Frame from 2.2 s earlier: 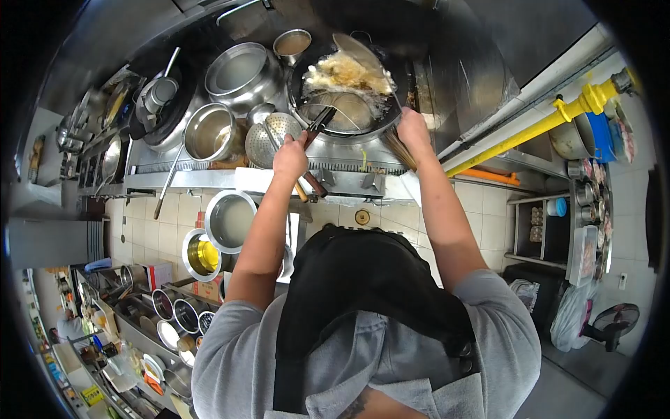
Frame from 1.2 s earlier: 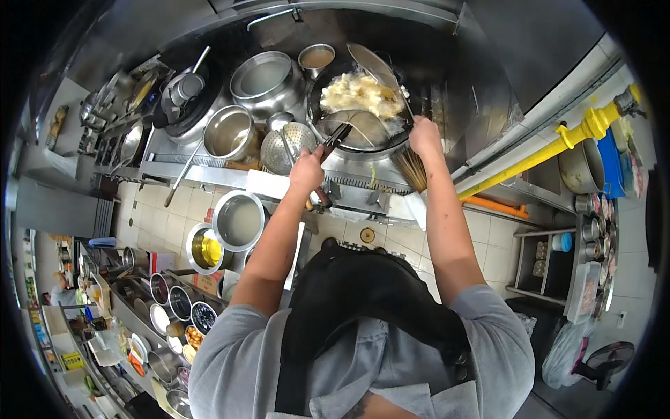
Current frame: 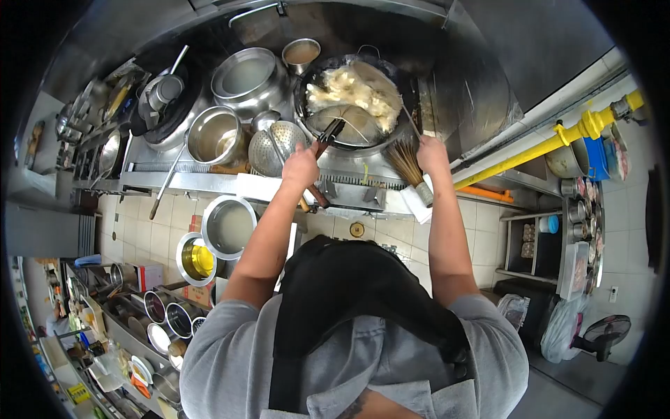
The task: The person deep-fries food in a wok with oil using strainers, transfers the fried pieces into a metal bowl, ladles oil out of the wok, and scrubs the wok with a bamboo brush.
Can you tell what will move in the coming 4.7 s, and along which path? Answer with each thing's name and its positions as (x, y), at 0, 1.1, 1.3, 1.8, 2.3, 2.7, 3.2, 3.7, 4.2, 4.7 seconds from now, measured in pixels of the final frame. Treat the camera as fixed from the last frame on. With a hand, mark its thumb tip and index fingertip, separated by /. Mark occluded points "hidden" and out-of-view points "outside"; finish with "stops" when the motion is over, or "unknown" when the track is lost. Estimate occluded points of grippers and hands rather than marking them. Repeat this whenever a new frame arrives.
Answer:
fine mesh skimmer with metal handle: (375, 81) (373, 83) (371, 65) (343, 73) (369, 81) (379, 93) (382, 79) (376, 78) (375, 56) (313, 82)
left hand: (309, 165)/(313, 144) (312, 168)/(315, 145) (312, 168)/(315, 146) (313, 168)/(316, 147) (308, 133)/(307, 128) (312, 136)/(315, 127) (309, 171)/(313, 149) (314, 247)/(311, 247) (292, 264)/(291, 263) (310, 175)/(305, 154)
right hand: (424, 143)/(419, 139) (421, 141)/(414, 133) (419, 137)/(414, 132) (407, 132)/(401, 130) (440, 145)/(436, 138) (438, 149)/(435, 144) (423, 140)/(420, 134) (432, 130)/(427, 125) (423, 130)/(420, 121) (346, 152)/(345, 144)

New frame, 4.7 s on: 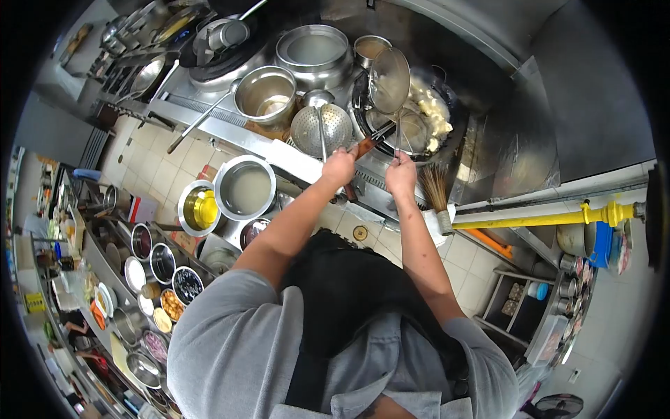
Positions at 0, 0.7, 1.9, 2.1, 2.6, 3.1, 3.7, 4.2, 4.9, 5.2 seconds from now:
fine mesh skimmer with metal handle: (389, 82) (380, 84) (510, 113) (490, 92) (463, 105) (438, 102) (461, 84) (442, 81) (433, 71) (412, 88)
left hand: (350, 166)/(353, 145) (372, 176)/(372, 160) (349, 208)/(343, 206) (357, 204)/(358, 194) (349, 227)/(354, 223) (355, 220)/(339, 229) (342, 221)/(351, 215) (366, 212)/(360, 211) (369, 155)/(363, 154) (309, 211)/(301, 202)
right hand: (396, 157)/(397, 150) (372, 153)/(375, 157) (478, 192)/(483, 184) (485, 177)/(488, 168) (475, 184)/(473, 172) (457, 177)/(455, 164) (468, 174)/(469, 158) (462, 160)/(460, 144) (473, 147)/(467, 131) (465, 144)/(459, 131)

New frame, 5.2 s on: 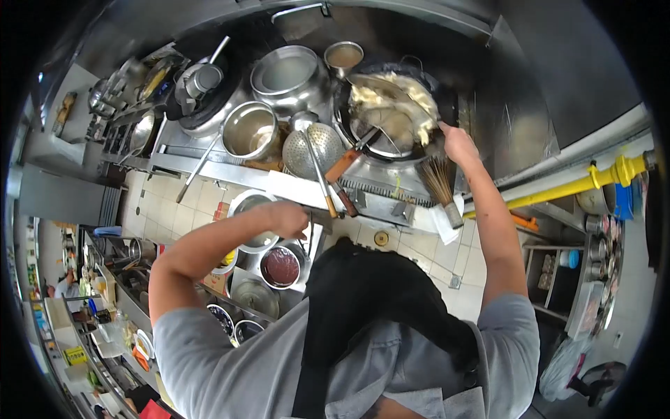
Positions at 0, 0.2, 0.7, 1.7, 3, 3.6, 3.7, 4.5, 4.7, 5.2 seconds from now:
fine mesh skimmer with metal handle: (381, 90) (385, 74) (392, 64) (401, 91) (402, 83) (429, 88) (422, 104) (420, 69) (400, 86) (383, 93)
left hand: (305, 238)/(297, 232) (330, 177)/(322, 181) (337, 220)/(328, 227) (344, 229)/(352, 219) (354, 230)/(348, 245) (352, 247)/(351, 236) (354, 247)/(353, 236) (358, 235)/(349, 249) (358, 236)/(346, 247) (345, 178)/(338, 159)
right hand: (449, 133)/(441, 120) (456, 133)/(445, 118) (449, 136)/(442, 123) (460, 152)/(451, 137) (458, 148)/(452, 134) (481, 169)/(475, 151) (469, 178)/(462, 162) (466, 142)/(463, 129) (455, 140)/(451, 129) (449, 143)/(440, 130)

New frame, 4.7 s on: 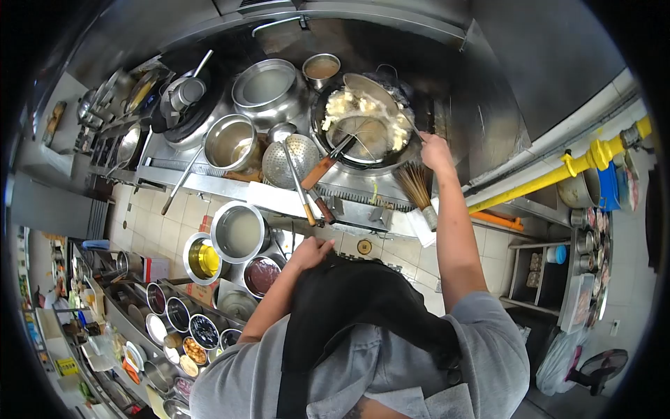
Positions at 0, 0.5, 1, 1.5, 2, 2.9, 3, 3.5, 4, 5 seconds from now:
fine mesh skimmer with metal handle: (371, 93) (355, 101) (379, 91) (379, 94) (382, 88) (387, 95) (388, 95) (405, 83) (405, 104) (368, 104)
left hand: (334, 241)/(324, 253) (321, 186)/(313, 166) (322, 188)/(323, 174) (326, 192)/(326, 176) stops
right hand: (426, 142)/(422, 132) (420, 146)/(411, 133) (428, 151)/(427, 139) (430, 164)/(426, 151) (435, 171)/(429, 152) (428, 158)/(423, 153) (429, 160)/(424, 155) (442, 156)/(443, 148) (428, 171)/(427, 164) (417, 171)/(412, 160)

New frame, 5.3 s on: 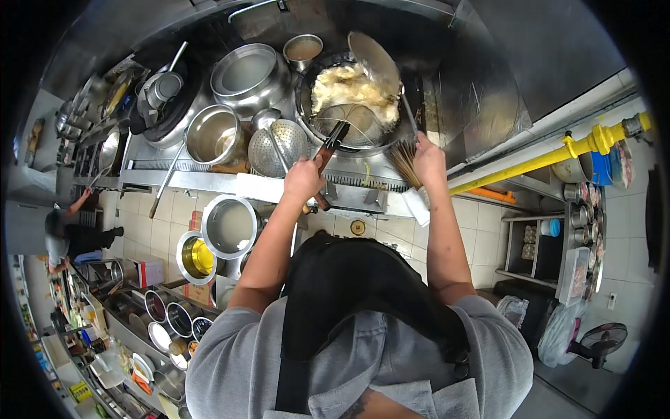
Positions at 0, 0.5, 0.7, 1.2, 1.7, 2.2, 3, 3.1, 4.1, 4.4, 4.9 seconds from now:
fine mesh skimmer with metal handle: (375, 64) (390, 52) (386, 65) (379, 58) (374, 73) (392, 79) (336, 81) (346, 77) (379, 55) (373, 79) (220, 111)
left hand: (319, 178)/(317, 161) (319, 178)/(317, 162) (319, 180)/(319, 157) (318, 179)/(318, 159) (317, 179)/(318, 156) (316, 179)/(316, 156) (312, 179)/(313, 159) (312, 179)/(313, 159) (303, 194)/(297, 174) (292, 219)/(284, 227) (294, 248)/(297, 241)
right hand: (420, 145)/(418, 132) (437, 144)/(436, 129) (437, 149)/(436, 135) (435, 137)/(431, 124) (433, 138)/(427, 125) (415, 138)/(411, 133) (402, 123)/(397, 113) (406, 124)/(401, 114) (410, 155)/(412, 141) (382, 164)/(383, 155) (255, 166)/(252, 169)

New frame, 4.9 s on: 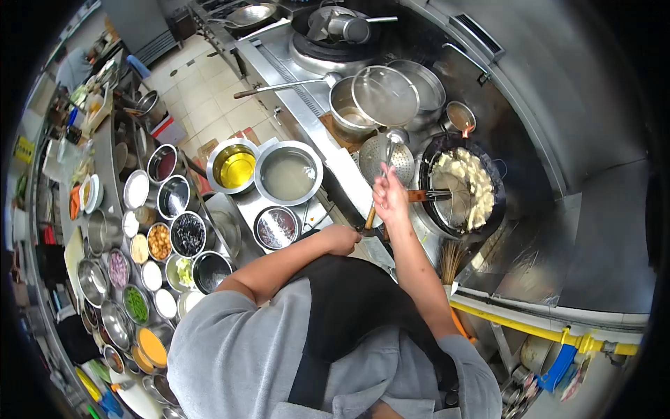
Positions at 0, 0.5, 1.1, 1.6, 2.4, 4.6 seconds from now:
fine mesh skimmer with metal handle: (385, 96) (366, 98) stops
left hand: (350, 248)/(353, 244) (338, 282)/(335, 277) (289, 302)/(284, 309) (283, 312)/(281, 317) (285, 315)/(282, 321) (309, 317)/(306, 302)
right hand: (395, 168)/(382, 164) (374, 263)/(353, 279) (359, 296)/(360, 299) (366, 295)/(365, 295) (351, 282)/(364, 271) (370, 343)/(370, 338)

